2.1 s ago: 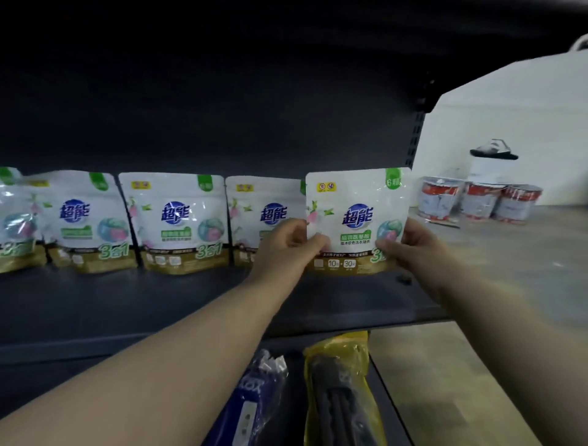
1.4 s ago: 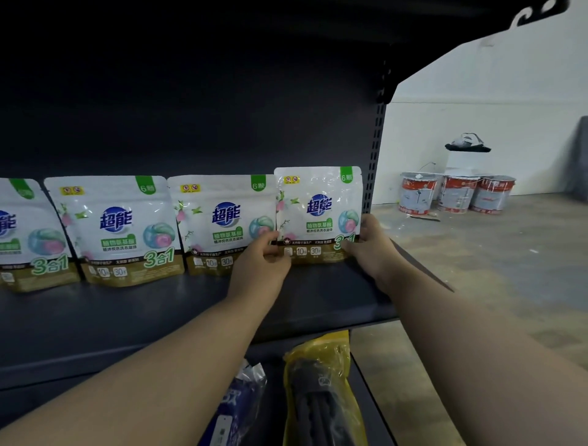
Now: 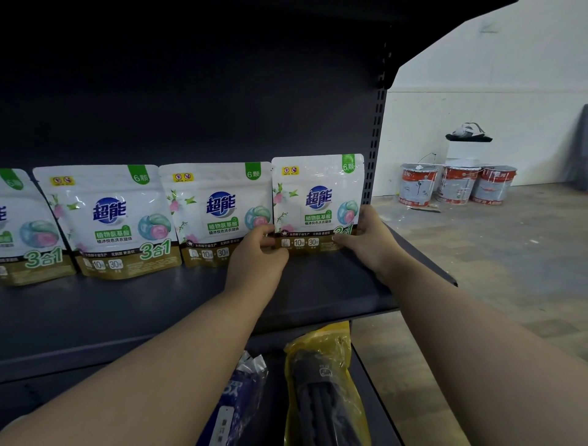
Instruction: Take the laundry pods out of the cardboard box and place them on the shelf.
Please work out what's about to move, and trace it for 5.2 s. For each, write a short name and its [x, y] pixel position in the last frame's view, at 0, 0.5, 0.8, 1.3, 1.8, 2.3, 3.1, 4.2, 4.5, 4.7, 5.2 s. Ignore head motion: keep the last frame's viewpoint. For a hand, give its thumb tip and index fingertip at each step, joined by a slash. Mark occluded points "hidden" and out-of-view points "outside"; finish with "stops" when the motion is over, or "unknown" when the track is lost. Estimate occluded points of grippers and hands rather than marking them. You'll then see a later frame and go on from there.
white and gold laundry pod pouch: [317, 202] [319, 201] [321, 200] [334, 198] stops
left hand: [286, 245]/[276, 222] [285, 247]/[275, 222] [280, 247]/[272, 224] [209, 321]/[212, 309] outside outside outside outside outside outside outside
right hand: [333, 238]/[344, 218] [332, 236]/[346, 216] [338, 217]/[364, 209] [268, 290]/[272, 303] outside outside outside outside outside outside outside

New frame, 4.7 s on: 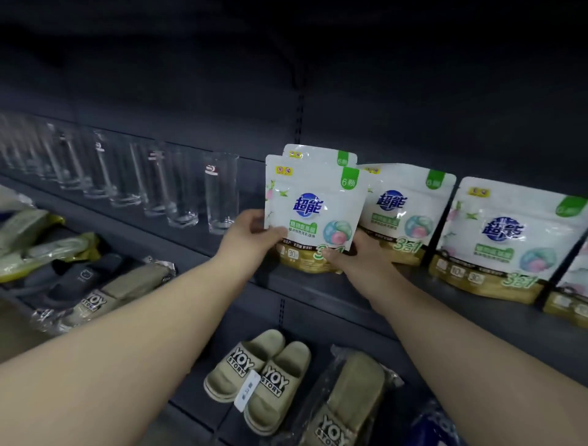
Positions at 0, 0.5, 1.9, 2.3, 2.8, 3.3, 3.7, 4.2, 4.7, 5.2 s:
white and gold laundry pod pouch: [311, 213] [303, 208] [289, 205] stops
white and gold laundry pod pouch: hidden hidden outside outside outside outside outside [412, 415] [404, 228] [385, 234]
left hand: [285, 229]/[274, 216] [283, 230]/[265, 209] outside outside outside outside outside [427, 405]/[417, 387] [377, 229]/[361, 224] [363, 258]/[343, 243]
right hand: [323, 249]/[326, 229] [312, 247]/[320, 227] outside outside outside outside outside outside/[447, 414] [439, 258]/[440, 234] [412, 273]/[415, 246]

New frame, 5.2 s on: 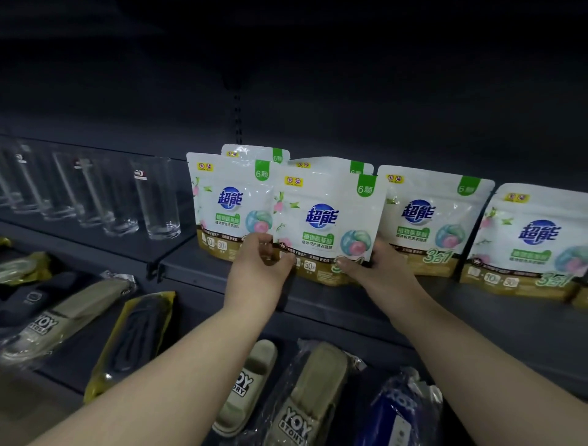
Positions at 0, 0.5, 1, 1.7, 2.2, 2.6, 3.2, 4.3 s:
white and gold laundry pod pouch: outside outside outside outside outside outside outside [436, 246]
left hand: [292, 249]/[274, 237] [287, 255]/[273, 251] [327, 430]/[333, 427] outside outside unknown
right hand: [338, 259]/[341, 233] [340, 259]/[357, 241] [371, 437]/[368, 434] outside outside outside outside [462, 290]/[464, 260]

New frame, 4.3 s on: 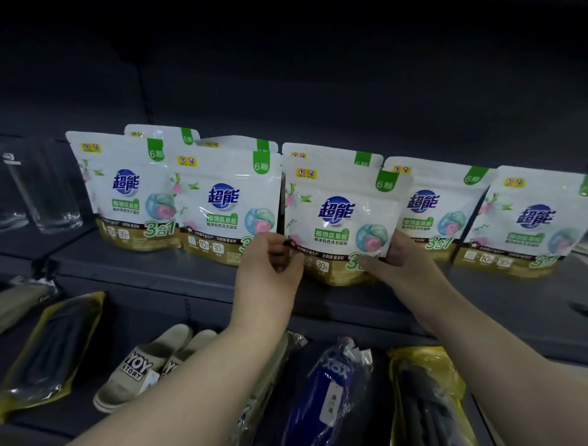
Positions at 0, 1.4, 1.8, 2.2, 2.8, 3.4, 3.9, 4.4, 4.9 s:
white and gold laundry pod pouch: [338, 221] [323, 219] stops
white and gold laundry pod pouch: outside outside outside outside outside outside [333, 368] [469, 242] [457, 241]
left hand: [299, 252]/[288, 239] outside outside outside outside outside [293, 336]/[299, 309] [438, 244]/[416, 231] [407, 257]/[392, 248]
right hand: [357, 259]/[357, 231] outside outside outside outside outside [364, 371]/[351, 328] [479, 271]/[474, 242] [461, 276]/[462, 241]

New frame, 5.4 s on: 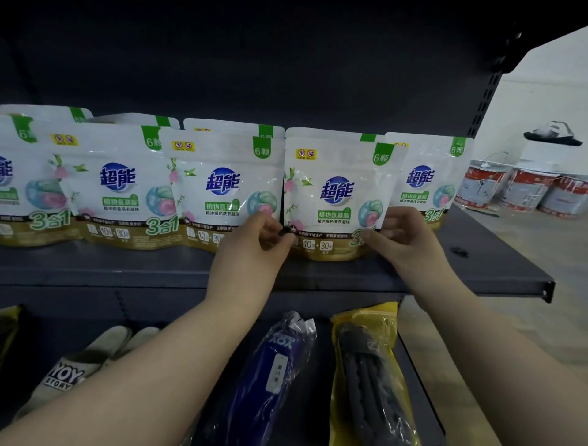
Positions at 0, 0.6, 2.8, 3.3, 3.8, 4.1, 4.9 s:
white and gold laundry pod pouch: outside outside outside outside outside outside [202, 425]
left hand: [293, 232]/[283, 229] [234, 374]/[242, 378] unknown
right hand: [361, 233]/[377, 217] [262, 361]/[255, 367] outside outside outside outside [218, 424]/[217, 407]

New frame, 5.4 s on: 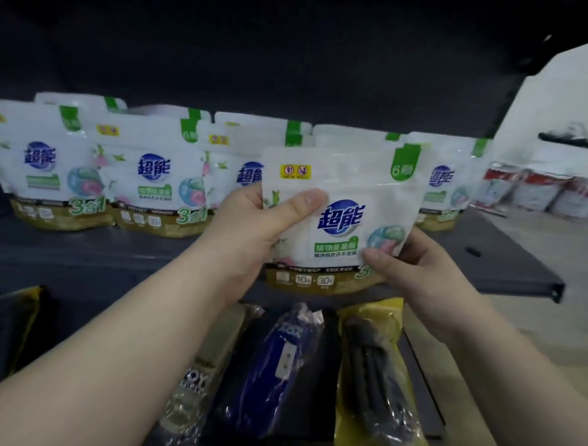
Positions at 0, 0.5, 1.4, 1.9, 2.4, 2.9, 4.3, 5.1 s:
white and gold laundry pod pouch: [46, 166] hidden hidden hidden hidden hidden [62, 167] [82, 168]
white and gold laundry pod pouch: [338, 221] [473, 191] [455, 204] [455, 206] [451, 206] [455, 206] hidden hidden
left hand: [318, 203]/[321, 186] [424, 222]/[413, 209] [412, 248]/[409, 213] [406, 241]/[403, 208] [403, 244]/[405, 215] [401, 245]/[407, 218] [46, 173]/[29, 165] [72, 199]/outside
right hand: [369, 253]/[359, 233] [486, 223]/[475, 206] [469, 235]/[466, 211] [466, 235]/[463, 215] [464, 236]/[463, 216] [475, 223]/[479, 217] [120, 117]/[115, 86] [110, 159]/[109, 148]

